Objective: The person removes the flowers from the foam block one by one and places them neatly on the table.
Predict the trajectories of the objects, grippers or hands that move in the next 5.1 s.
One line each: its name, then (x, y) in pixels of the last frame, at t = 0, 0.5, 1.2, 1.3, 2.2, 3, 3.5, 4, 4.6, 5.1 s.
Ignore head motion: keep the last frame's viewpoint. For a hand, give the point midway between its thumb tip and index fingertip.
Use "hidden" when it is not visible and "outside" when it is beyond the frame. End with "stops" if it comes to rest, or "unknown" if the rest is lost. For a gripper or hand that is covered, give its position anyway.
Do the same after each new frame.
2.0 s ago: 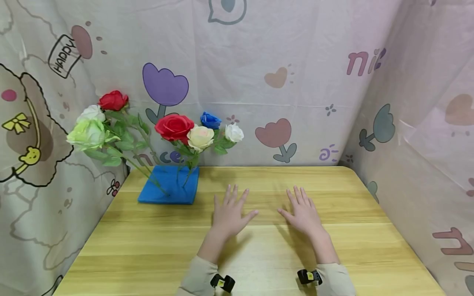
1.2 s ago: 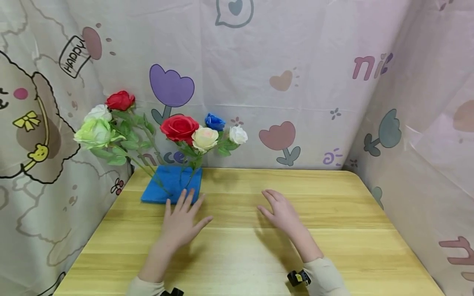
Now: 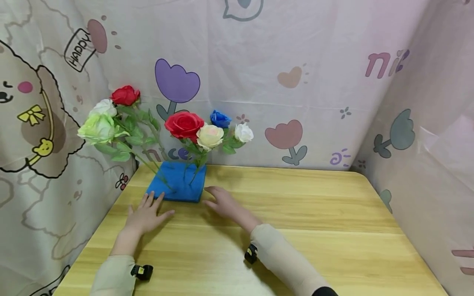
cream artificial rose: (207, 148) (207, 148) (206, 149) (206, 149) (211, 136) (219, 127) (225, 124) (241, 122) (270, 128) (287, 137)
right hand: (197, 196) (194, 185) (185, 182) (185, 182) (187, 178) (191, 173) (197, 175) (214, 176) (241, 182) (260, 191)

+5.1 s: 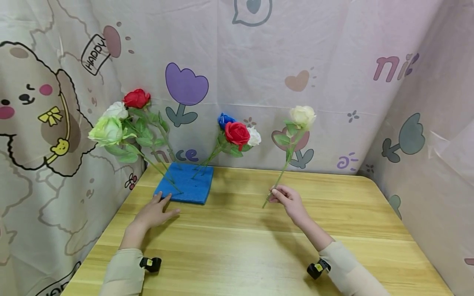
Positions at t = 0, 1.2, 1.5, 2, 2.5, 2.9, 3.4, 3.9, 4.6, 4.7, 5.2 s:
cream artificial rose: (294, 140) (336, 160) (348, 166) (363, 177) (367, 185) (368, 192) stops
right hand: (267, 193) (326, 213) (341, 219) (363, 227) (373, 230) (377, 234) (383, 235) (387, 234) (380, 222) (376, 220) (348, 208)

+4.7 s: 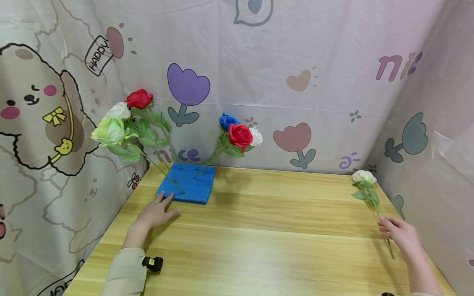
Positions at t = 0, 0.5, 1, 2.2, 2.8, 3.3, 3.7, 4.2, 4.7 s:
right hand: (378, 220) (350, 208) (311, 203) (238, 208) (213, 204) (197, 197) (187, 191) (180, 190) (173, 189)

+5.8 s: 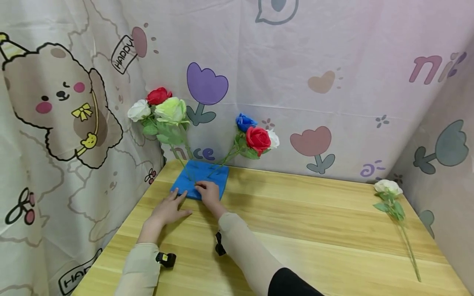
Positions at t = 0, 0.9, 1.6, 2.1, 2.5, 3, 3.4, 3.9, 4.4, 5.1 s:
pale green artificial rose: (176, 135) (208, 130) (217, 119) (233, 120) (254, 123) (278, 131) (295, 141) (315, 153) (334, 165) (354, 176)
right hand: (188, 186) (190, 186) (197, 189) (212, 195) (225, 200) (246, 206) (263, 213) (288, 224) (310, 233) (338, 241)

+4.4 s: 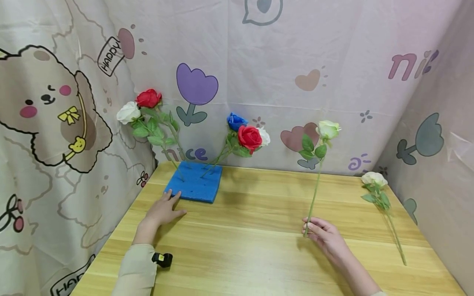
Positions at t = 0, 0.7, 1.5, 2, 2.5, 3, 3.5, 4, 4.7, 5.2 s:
pale green artificial rose: (322, 159) (342, 169) (352, 186) (358, 196) (359, 197) stops
right hand: (303, 226) (330, 232) (353, 240) (362, 245) (372, 245) (385, 244) (392, 247) (393, 241) (355, 215) (325, 207)

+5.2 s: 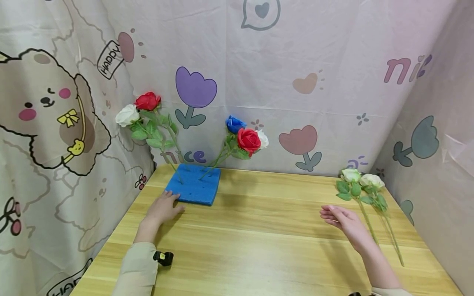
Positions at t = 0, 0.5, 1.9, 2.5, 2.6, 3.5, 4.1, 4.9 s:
right hand: (323, 209) (289, 207) (226, 197) (210, 191) (208, 189) (197, 177) stops

